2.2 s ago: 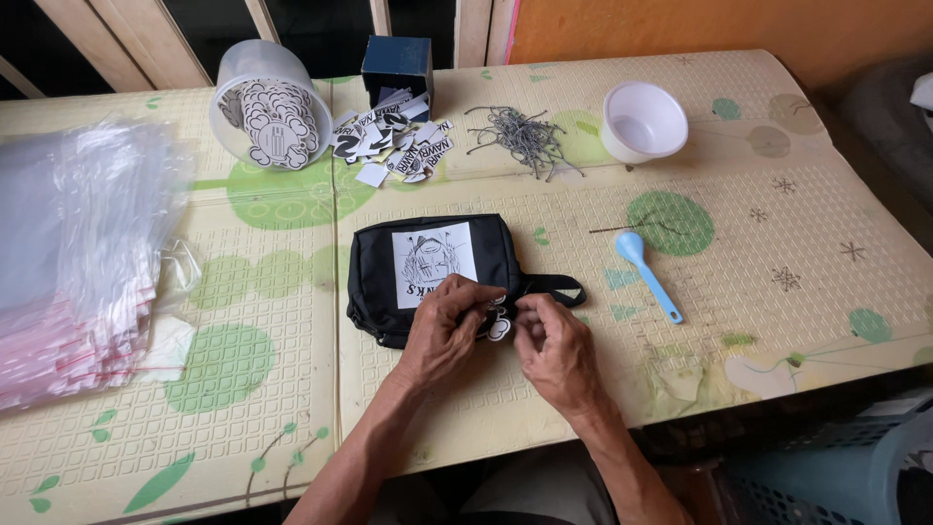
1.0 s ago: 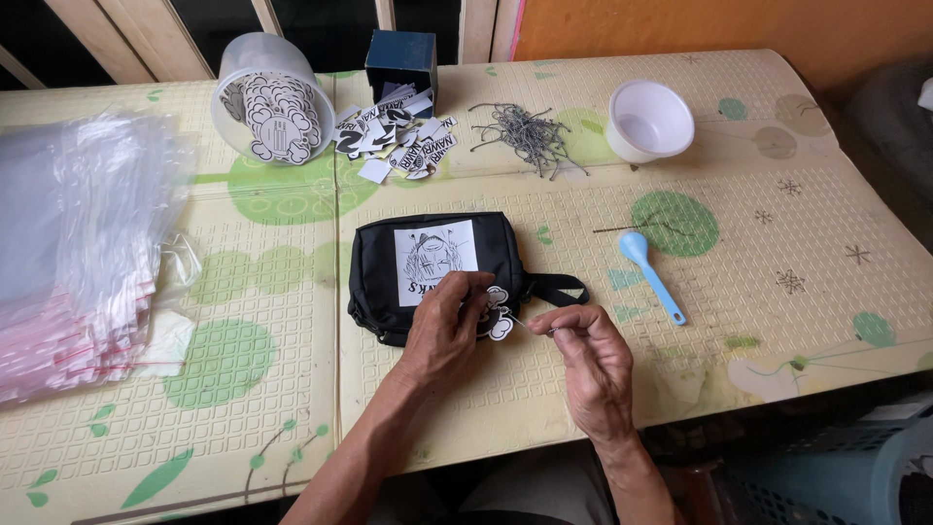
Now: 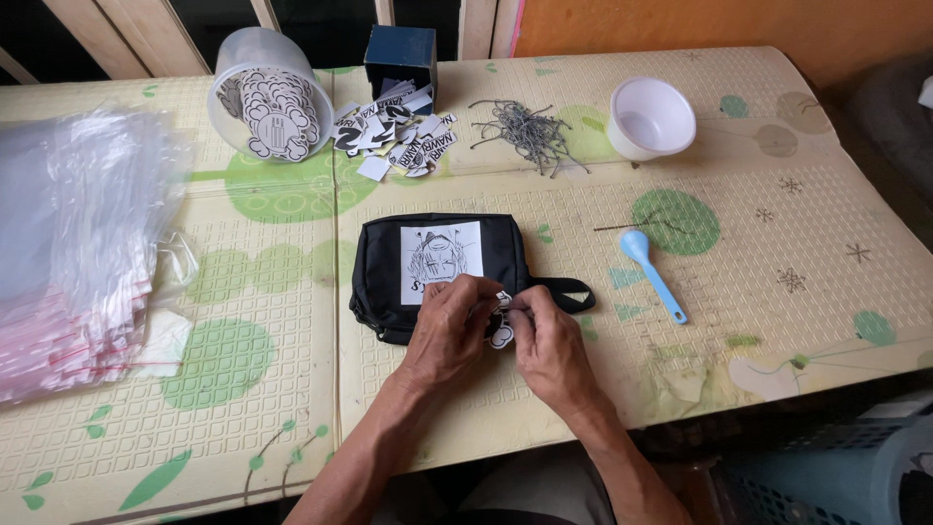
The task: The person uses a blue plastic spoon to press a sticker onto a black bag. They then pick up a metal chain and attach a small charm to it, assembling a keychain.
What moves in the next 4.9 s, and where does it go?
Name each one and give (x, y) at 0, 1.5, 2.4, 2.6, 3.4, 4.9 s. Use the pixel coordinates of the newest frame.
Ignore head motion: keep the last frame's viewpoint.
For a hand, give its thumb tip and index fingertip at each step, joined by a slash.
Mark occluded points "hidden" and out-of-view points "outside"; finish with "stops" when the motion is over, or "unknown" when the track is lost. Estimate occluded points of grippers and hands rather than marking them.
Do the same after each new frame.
skull-and-crossbones charm tag: (494, 316) (486, 295) stops
thin gray metal chain: (506, 311) (509, 305) (532, 363) (519, 346) hidden hidden
left hand: (491, 304)/(500, 295) (501, 317)/(500, 312) (499, 316)/(500, 312) (500, 316)/(501, 310) (498, 316)/(499, 314) (495, 322)/(491, 310)
right hand: (516, 311)/(514, 308) (519, 307)/(506, 307) (518, 322)/(505, 332) (509, 325)/(504, 333) (508, 312)/(500, 322) (517, 306)/(510, 314)

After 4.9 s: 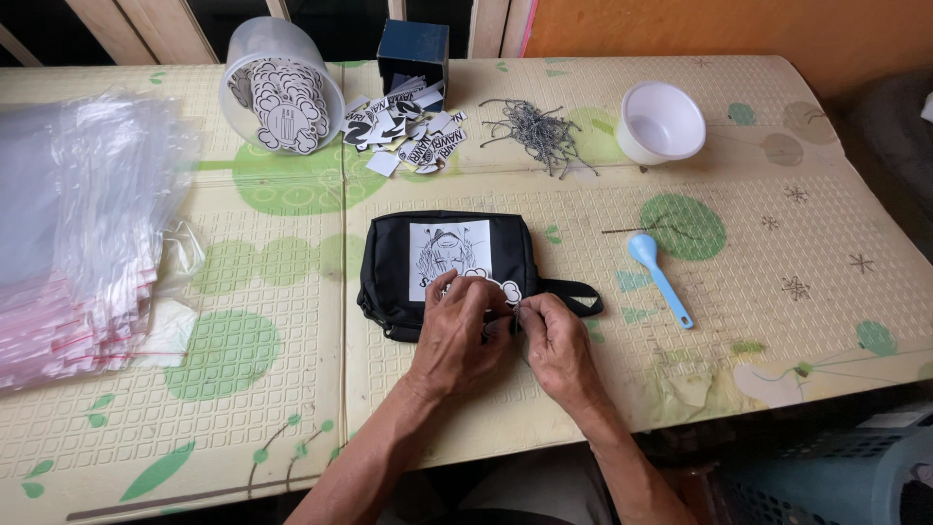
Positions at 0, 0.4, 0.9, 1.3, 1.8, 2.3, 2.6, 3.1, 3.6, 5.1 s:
skull-and-crossbones charm tag: (493, 293) (492, 294) (493, 296) (496, 299) (498, 304) (504, 314) (502, 310) (498, 311) (497, 315) (488, 308)
left hand: (504, 321)/(501, 309) (500, 320)/(503, 305) (486, 317)/(492, 295) (495, 321)/(500, 312) (493, 307)/(490, 305) (500, 315)/(498, 313) (490, 316)/(492, 312) (492, 312)/(494, 306) (488, 310)/(490, 300) (399, 283)/(379, 259)
right hand: (526, 306)/(518, 313) (521, 309)/(514, 314) (524, 313)/(522, 316) (524, 313)/(522, 317) (531, 312)/(528, 319) (532, 310)/(529, 319) (535, 307)/(534, 316) (530, 311)/(524, 316) (532, 314)/(515, 283) (489, 340)/(513, 306)

